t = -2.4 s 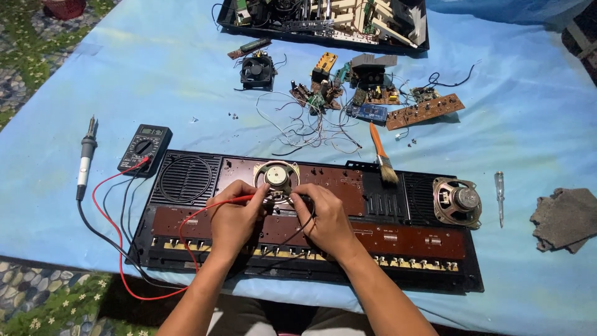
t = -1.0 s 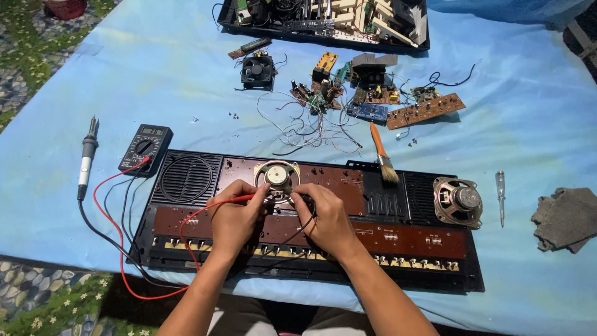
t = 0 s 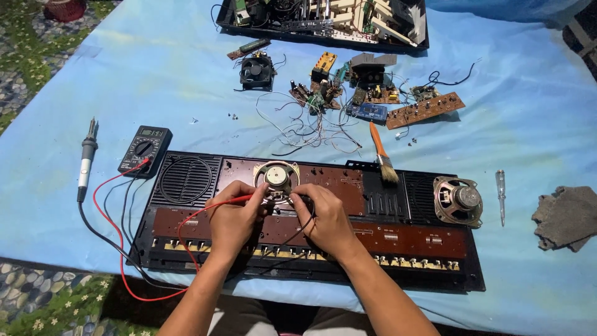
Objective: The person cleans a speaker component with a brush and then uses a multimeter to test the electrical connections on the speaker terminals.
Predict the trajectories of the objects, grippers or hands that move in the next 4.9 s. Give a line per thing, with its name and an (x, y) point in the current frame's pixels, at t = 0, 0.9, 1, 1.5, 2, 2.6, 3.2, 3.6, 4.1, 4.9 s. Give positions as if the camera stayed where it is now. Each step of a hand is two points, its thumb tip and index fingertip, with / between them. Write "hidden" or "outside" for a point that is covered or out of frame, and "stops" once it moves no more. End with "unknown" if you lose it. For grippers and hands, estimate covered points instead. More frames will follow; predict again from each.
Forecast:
left hand: (269, 188)/(262, 196) (243, 178)/(256, 184) (247, 177)/(258, 194) (243, 177)/(257, 197) (246, 179)/(257, 199) (248, 179)/(258, 202) (238, 179)/(251, 200) (237, 180)/(252, 201) (240, 181)/(252, 202) (243, 182)/(254, 203)

